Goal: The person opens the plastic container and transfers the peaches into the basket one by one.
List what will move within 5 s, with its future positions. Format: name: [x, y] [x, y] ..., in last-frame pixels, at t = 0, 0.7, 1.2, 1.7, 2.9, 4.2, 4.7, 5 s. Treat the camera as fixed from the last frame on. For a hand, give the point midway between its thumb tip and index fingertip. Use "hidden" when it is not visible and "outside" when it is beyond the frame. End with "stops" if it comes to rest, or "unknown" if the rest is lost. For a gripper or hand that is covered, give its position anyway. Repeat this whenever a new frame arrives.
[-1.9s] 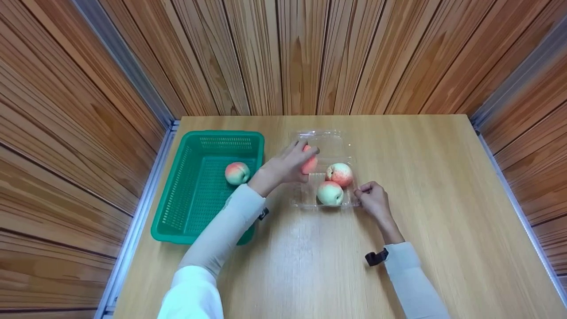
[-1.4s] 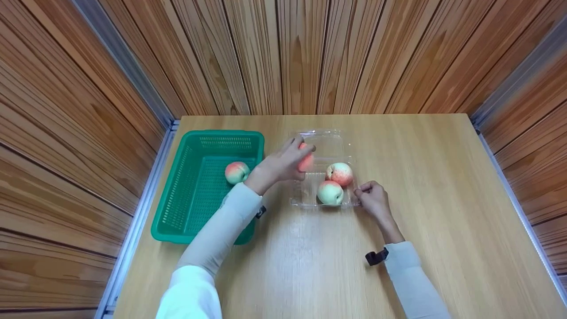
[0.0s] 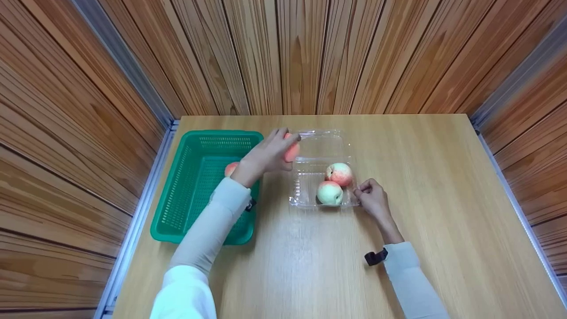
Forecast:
pink-red peach: [289, 147] [283, 143] [279, 142] [274, 140] [261, 138] [245, 137] [241, 137] [237, 137]
left hand: [300, 153] [295, 149] [290, 146] [285, 145] [272, 142] [257, 142] [253, 142] [250, 142]

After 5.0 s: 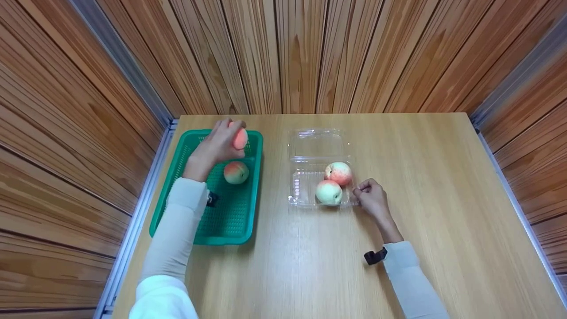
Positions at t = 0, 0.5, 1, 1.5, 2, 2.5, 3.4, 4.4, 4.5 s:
pink-red peach: [237, 136] [231, 138] [227, 138] [223, 140] [219, 142] [215, 144] [211, 148] [210, 153] [210, 155]
left hand: [249, 141] [243, 142] [239, 142] [236, 143] [231, 144] [227, 146] [223, 151] stops

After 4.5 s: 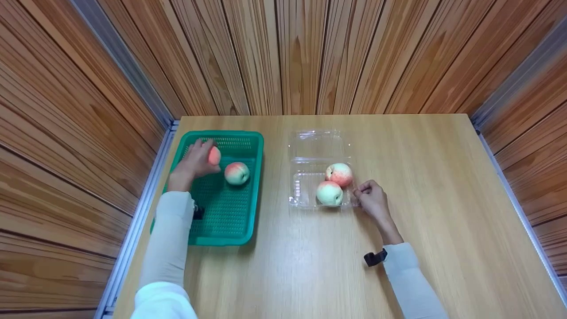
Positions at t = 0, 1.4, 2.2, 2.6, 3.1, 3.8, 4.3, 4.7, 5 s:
pink-red peach: [211, 156] [213, 164] [214, 170] [213, 172] stops
left hand: [222, 155] [223, 163] [223, 169] stops

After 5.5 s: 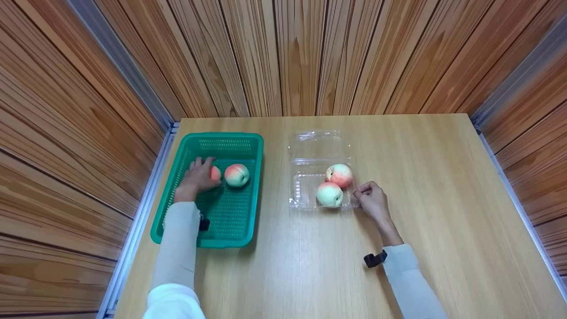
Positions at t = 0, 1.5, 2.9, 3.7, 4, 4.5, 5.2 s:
left hand: [222, 169] [222, 161] [233, 153] [240, 153] [243, 153] [250, 153] [259, 153]

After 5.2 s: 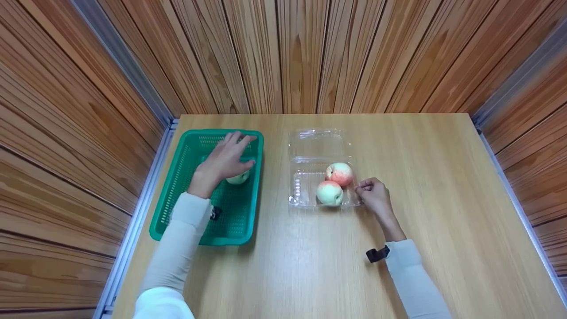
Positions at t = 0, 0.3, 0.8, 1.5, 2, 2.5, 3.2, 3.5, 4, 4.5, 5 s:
left hand: [260, 150] [264, 150] [270, 151] [281, 155] [289, 156] [296, 157] [306, 160] [311, 161] [318, 167] [324, 171] [327, 176]

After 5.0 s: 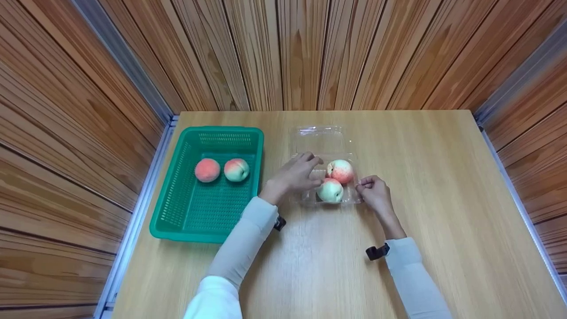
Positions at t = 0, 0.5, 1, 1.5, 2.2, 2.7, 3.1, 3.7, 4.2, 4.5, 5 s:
left hand: [328, 173] [330, 176] [332, 178] [336, 179] [338, 183] [339, 189] stops

